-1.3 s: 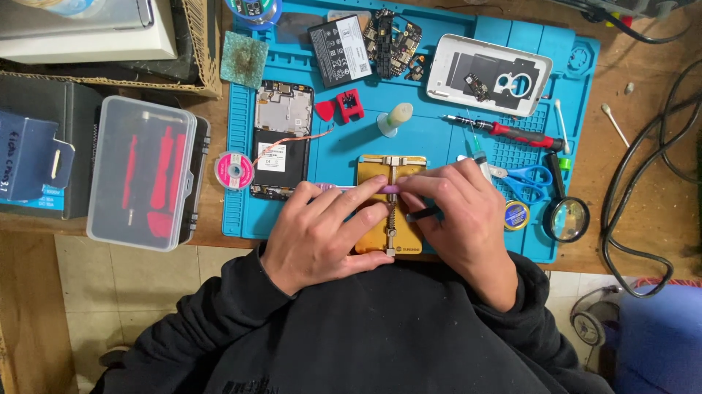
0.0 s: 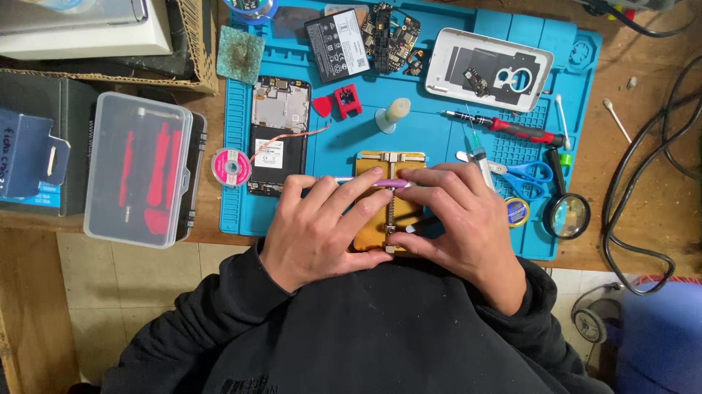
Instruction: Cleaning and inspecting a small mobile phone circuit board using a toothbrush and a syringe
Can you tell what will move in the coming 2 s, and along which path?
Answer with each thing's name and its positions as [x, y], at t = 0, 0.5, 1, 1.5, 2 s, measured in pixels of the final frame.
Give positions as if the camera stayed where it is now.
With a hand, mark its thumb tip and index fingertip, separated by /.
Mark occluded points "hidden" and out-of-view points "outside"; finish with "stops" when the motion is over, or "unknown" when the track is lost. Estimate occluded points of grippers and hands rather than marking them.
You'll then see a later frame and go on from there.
pink and green toothbrush: [384, 183] [385, 181] [385, 164] stops
thin black tweezers: [423, 227] [448, 221] [438, 203] [437, 238] [422, 242]
left hand: [402, 251]/[388, 188] [403, 254]/[389, 187] [397, 249]/[395, 191] [395, 251]/[393, 178] [395, 248]/[367, 218]
right hand: [388, 239]/[401, 187] [406, 207]/[421, 185] [423, 165]/[414, 165] [392, 236]/[410, 220] [389, 226]/[399, 225]

